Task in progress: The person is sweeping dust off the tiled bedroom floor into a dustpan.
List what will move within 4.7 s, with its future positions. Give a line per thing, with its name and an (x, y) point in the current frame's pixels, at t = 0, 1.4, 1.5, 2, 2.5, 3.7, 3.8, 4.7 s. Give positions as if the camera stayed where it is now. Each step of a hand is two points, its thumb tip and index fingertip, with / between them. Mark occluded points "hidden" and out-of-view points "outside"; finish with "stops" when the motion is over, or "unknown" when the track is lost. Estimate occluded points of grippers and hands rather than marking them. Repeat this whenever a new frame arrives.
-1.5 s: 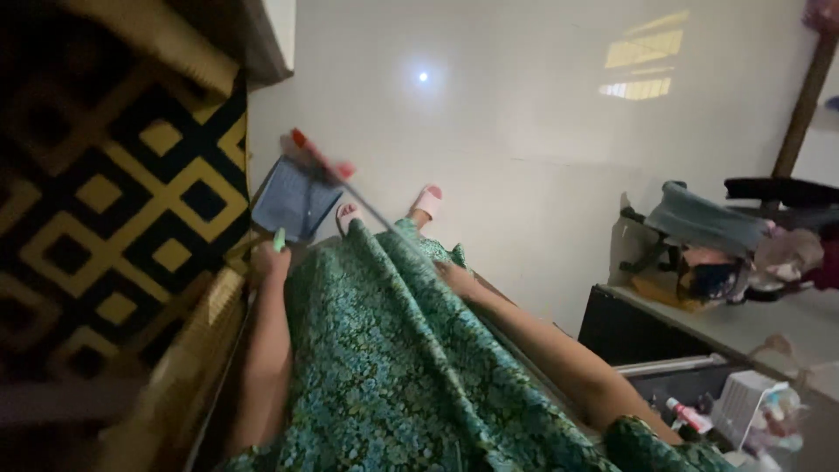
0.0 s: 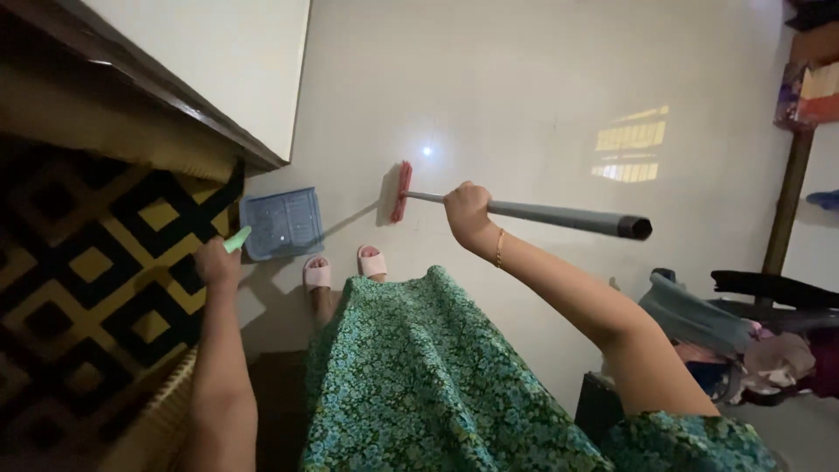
red broom with grey handle: (439, 199) (458, 90) (476, 83) (467, 105) (476, 170) (416, 268) (402, 289) (397, 164)
blue dustpan with green handle: (279, 224) (276, 202) (273, 206) (266, 212) (272, 211) (269, 242) (270, 238) (254, 225)
left hand: (238, 248)/(223, 245) (284, 236)/(267, 242) (286, 238)/(268, 242) (284, 244)/(272, 248) (285, 248)/(272, 254) (284, 271)/(275, 272) (283, 271)/(274, 273) (218, 235)/(216, 228)
right hand: (465, 210)/(463, 209) (482, 94)/(486, 93) (502, 85)/(504, 85) (485, 122)/(490, 123) (510, 193)/(513, 189) (441, 297)/(443, 290) (431, 312)/(432, 305) (378, 188)/(383, 188)

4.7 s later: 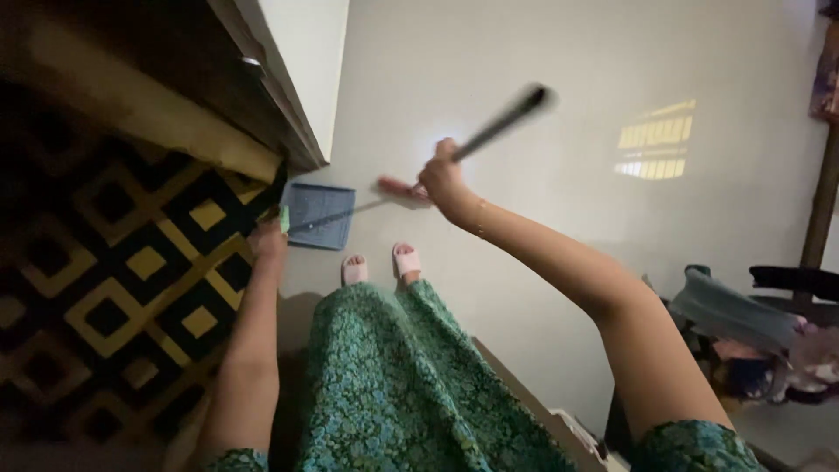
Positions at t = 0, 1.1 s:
red broom with grey handle: (461, 152) (343, 85)
blue dustpan with green handle: (316, 216) (325, 181)
left hand: (285, 226)/(282, 220) (283, 199)/(267, 181)
right hand: (442, 175)/(447, 175) (373, 115)/(365, 116)

